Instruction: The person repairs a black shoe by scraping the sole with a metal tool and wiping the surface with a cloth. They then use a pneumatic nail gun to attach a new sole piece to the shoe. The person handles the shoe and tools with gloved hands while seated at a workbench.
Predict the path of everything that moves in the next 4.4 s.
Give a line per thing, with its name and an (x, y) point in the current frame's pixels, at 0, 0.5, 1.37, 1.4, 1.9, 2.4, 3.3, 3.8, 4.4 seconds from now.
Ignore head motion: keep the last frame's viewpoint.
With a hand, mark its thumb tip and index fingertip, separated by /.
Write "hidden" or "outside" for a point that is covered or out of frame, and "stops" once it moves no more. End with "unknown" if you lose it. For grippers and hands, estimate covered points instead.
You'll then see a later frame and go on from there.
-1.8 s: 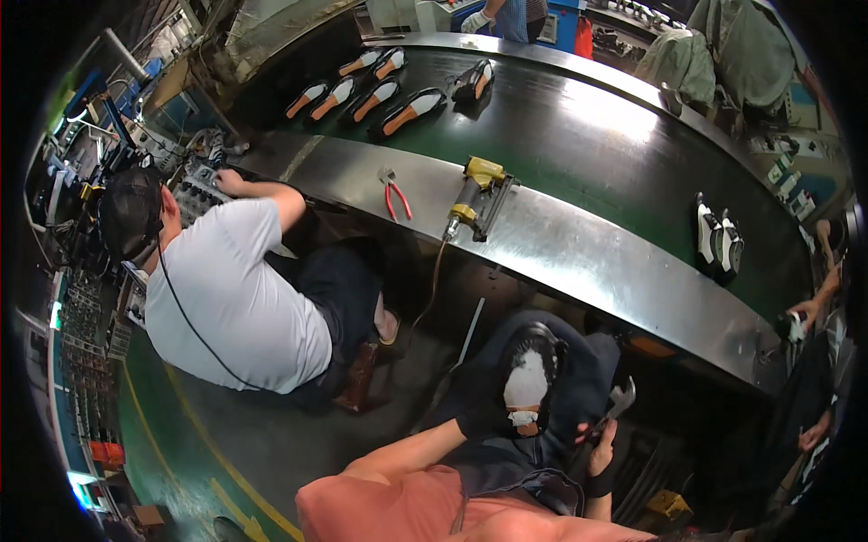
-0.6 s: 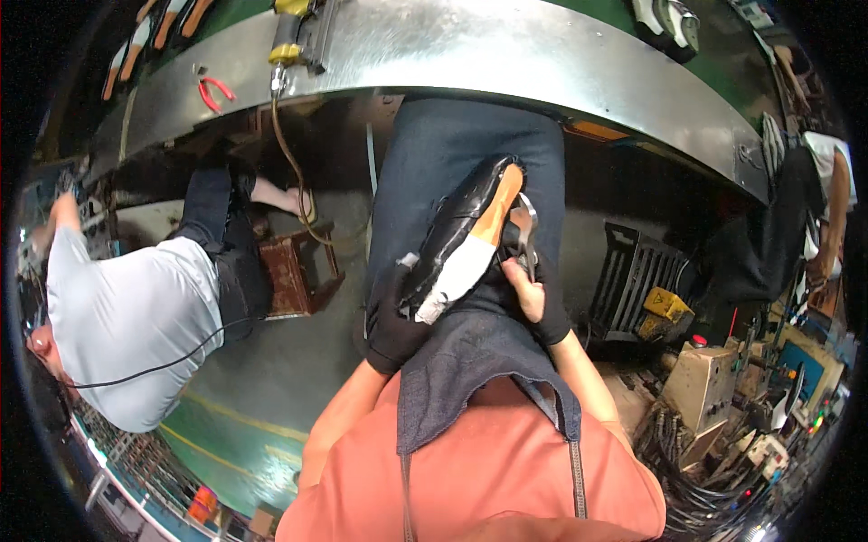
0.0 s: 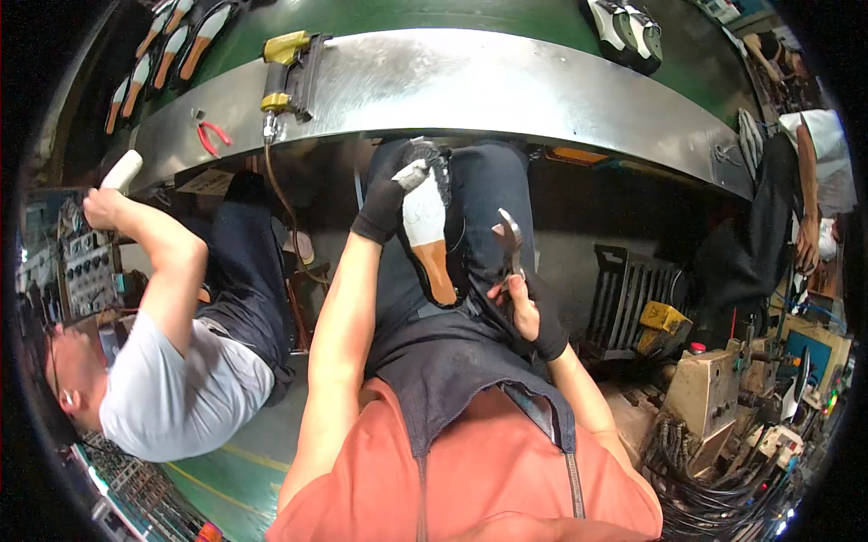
black shoe with white and tan sole: (429, 225) (421, 242) (401, 259) (402, 256) (423, 264) (438, 273) (411, 234) (418, 285) (433, 208)
metal lasting pliers: (511, 252) (498, 244) (461, 281) (459, 280) (456, 276) (464, 312) (521, 243) (487, 280) (507, 260)
left hand: (425, 166)/(427, 143) (419, 223)/(391, 182) (375, 238)/(368, 213) (378, 233)/(368, 204) (356, 263)/(354, 233) (436, 327)/(406, 290) (400, 211)/(386, 177) (385, 319)/(353, 289) (431, 170)/(432, 148)
right hand: (512, 276)/(492, 292) (508, 268)/(477, 277) (478, 304)/(459, 305) (477, 302)/(456, 303) (475, 295)/(446, 315) (492, 323)/(491, 341) (525, 263)/(494, 285) (496, 298)/(476, 306) (513, 279)/(482, 285)

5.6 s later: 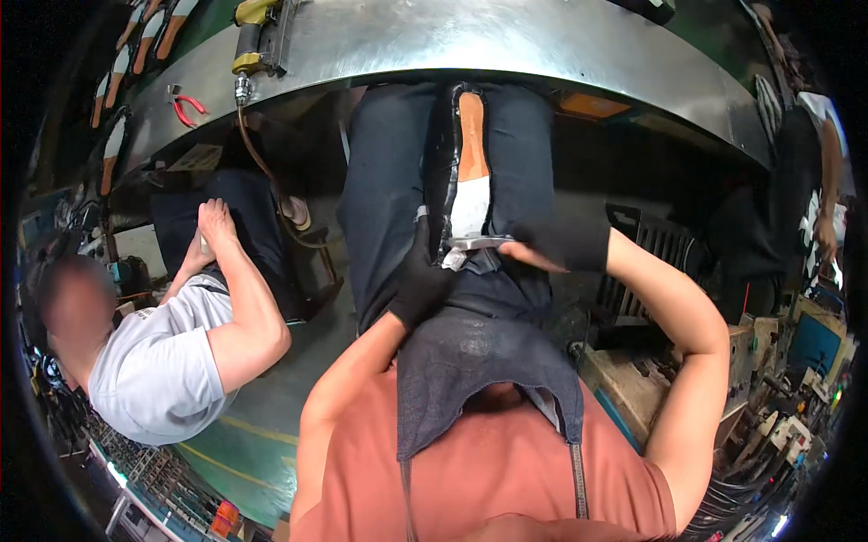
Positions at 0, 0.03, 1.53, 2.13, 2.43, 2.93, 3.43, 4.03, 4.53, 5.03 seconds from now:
metal lasting pliers: (488, 243) (483, 244) (466, 252) (476, 251) (476, 246) (474, 243) (469, 246) (479, 244) (486, 246) (492, 251)
left hand: (466, 252)/(423, 209) (465, 253)/(422, 210) (459, 264)/(429, 228) (461, 263)/(449, 238) (449, 268)/(450, 247) (456, 271)/(448, 250) (463, 268)/(448, 248) (454, 285)/(453, 261) (446, 273)/(451, 267) (447, 268)/(449, 265)
right hand: (509, 251)/(530, 247) (504, 254)/(527, 249) (478, 286)/(482, 274) (490, 263)/(508, 241) (492, 253)/(508, 228) (491, 251)/(509, 226) (487, 247)/(500, 224) (498, 251)/(512, 222) (507, 251)/(519, 224) (510, 255)/(528, 242)

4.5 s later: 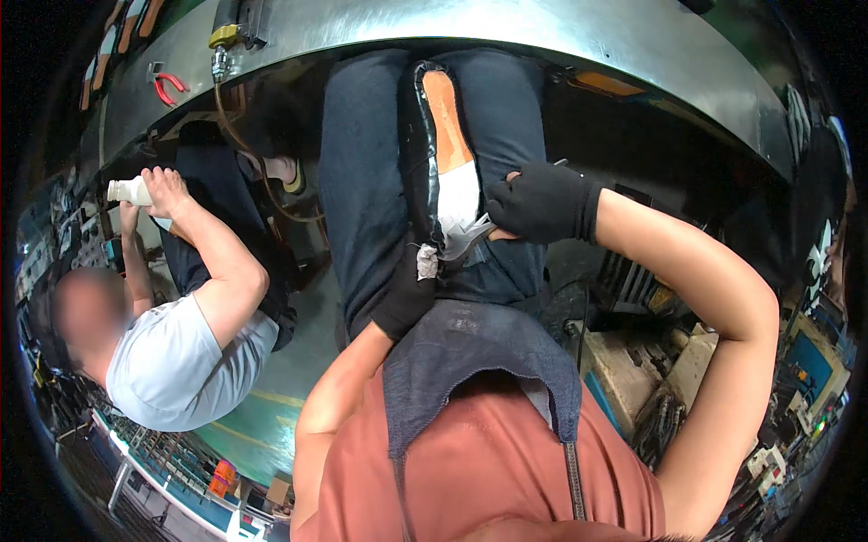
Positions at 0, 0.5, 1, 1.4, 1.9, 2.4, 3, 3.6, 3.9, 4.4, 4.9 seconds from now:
metal lasting pliers: (475, 232) (481, 237) (502, 212) (452, 291) (484, 237) (490, 226) (490, 229) (483, 227) (493, 237) (485, 233) (485, 229)
left hand: (434, 254)/(441, 246) (435, 249)/(438, 244) (443, 253)/(438, 237) (458, 271)/(435, 224) (463, 252)/(445, 227) (467, 252)/(436, 224) (434, 232)/(450, 229) (434, 230)/(448, 227) (444, 239)/(449, 231) (438, 235)/(449, 233) (466, 253)/(449, 217)
right hand: (497, 239)/(513, 209) (500, 244)/(522, 230) (529, 222)/(558, 217) (476, 297)/(496, 269) (507, 249)/(530, 236) (511, 236)/(528, 220) (508, 239)/(522, 224) (503, 228)/(525, 207) (512, 252)/(536, 243) (505, 245)/(529, 235) (503, 239)/(522, 221)

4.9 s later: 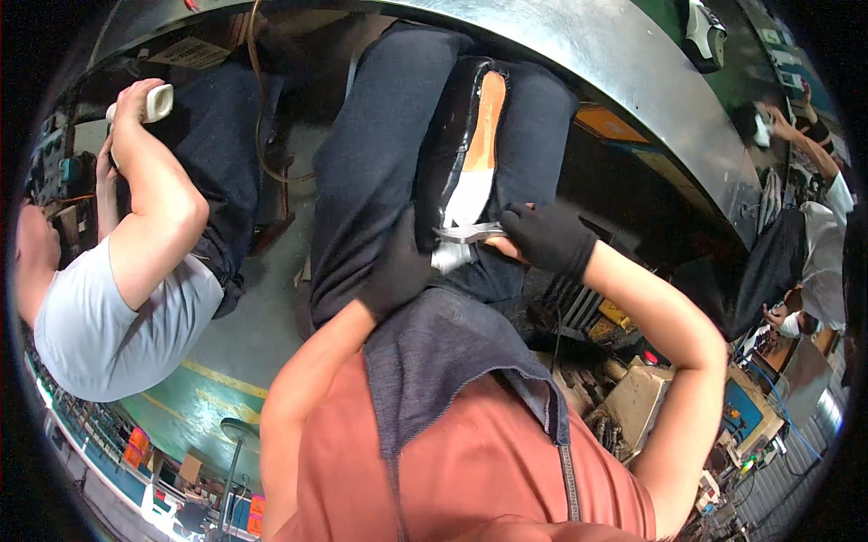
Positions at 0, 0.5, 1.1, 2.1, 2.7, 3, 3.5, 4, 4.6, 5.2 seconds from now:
metal lasting pliers: (479, 232) (477, 229) (486, 233) (440, 282) (490, 248) (488, 256) (484, 254) (485, 242) (488, 230) (479, 224)
left hand: (460, 252)/(447, 212) (448, 250)/(446, 225) (442, 233)/(430, 202) (462, 264)/(433, 201) (429, 240)/(443, 243) (432, 248)/(434, 224) (428, 240)/(437, 231) (463, 253)/(436, 215) (456, 253)/(437, 221) (439, 235)/(439, 212)
right hand: (496, 245)/(517, 232) (490, 245)/(512, 228) (505, 248)/(522, 235) (467, 295)/(489, 269) (508, 263)/(535, 265) (505, 270)/(533, 261) (502, 275)/(523, 272) (501, 254)/(521, 240) (509, 242)/(522, 216) (498, 232)/(519, 212)

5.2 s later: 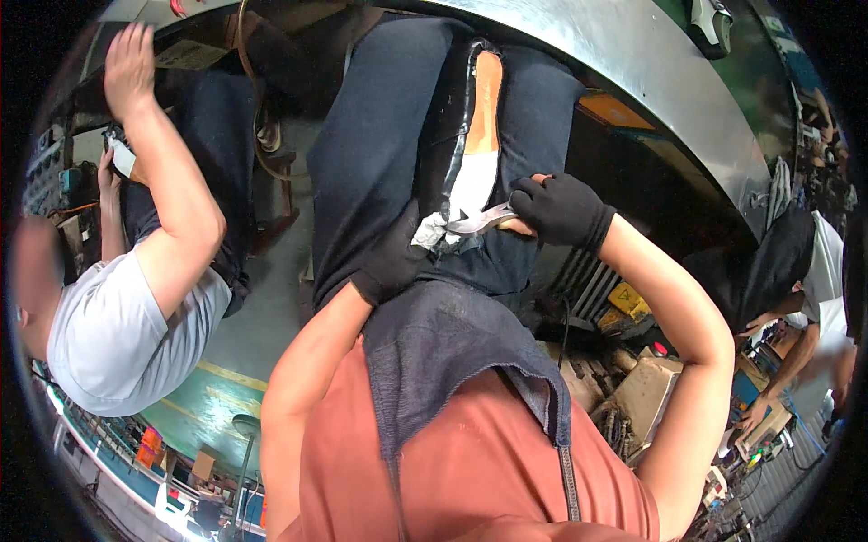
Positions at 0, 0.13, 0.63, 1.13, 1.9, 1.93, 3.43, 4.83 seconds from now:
metal lasting pliers: (487, 218) (490, 221) (448, 272) (465, 243) (488, 226) (492, 229) (495, 241) (498, 207)
left hand: (446, 230)/(446, 206) (447, 230)/(444, 205) (460, 254)/(438, 211) (463, 250)/(435, 208) (437, 211)/(440, 198) (440, 214)/(440, 197) (455, 251)/(432, 206) (453, 218)/(431, 175)
right hand: (507, 226)/(528, 205) (516, 234)/(536, 214) (476, 313)/(492, 274) (480, 290)/(501, 262) (506, 244)/(535, 246) (508, 242)/(536, 244) (509, 260)/(527, 257) (509, 225)/(523, 236)

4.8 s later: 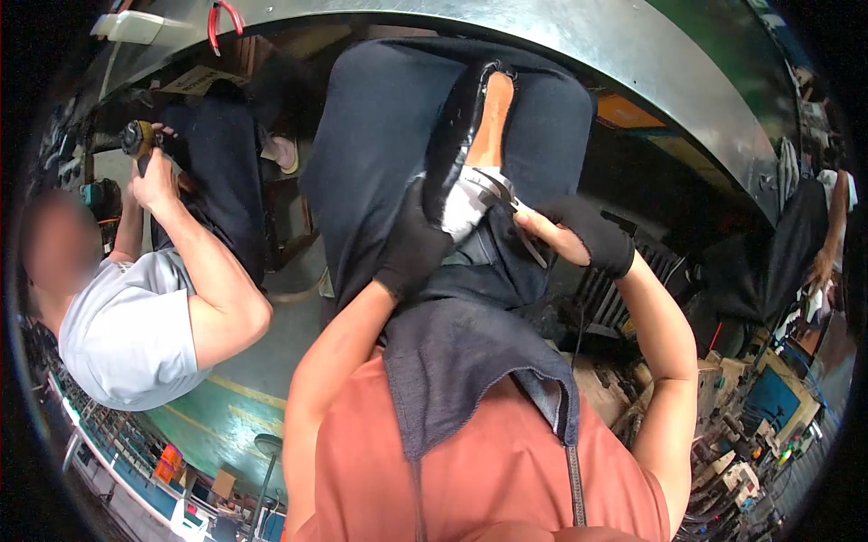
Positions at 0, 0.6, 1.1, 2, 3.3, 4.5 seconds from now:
black shoe with white and tan sole: (473, 152) (450, 144) (456, 150) (460, 155) (462, 148) (466, 148)
metal lasting pliers: (509, 203) (499, 223) (499, 225) (474, 240) (496, 221) (486, 218)
left hand: (466, 217)/(442, 177) (453, 218)/(432, 182) (450, 234)/(426, 205) (448, 255)/(407, 212) (478, 244)/(451, 217) (434, 229)/(449, 222)
right hand: (520, 219)/(535, 232) (511, 243)/(529, 251) (505, 241)/(531, 241) (491, 253)/(524, 248) (517, 230)/(535, 211) (507, 226)/(527, 205)

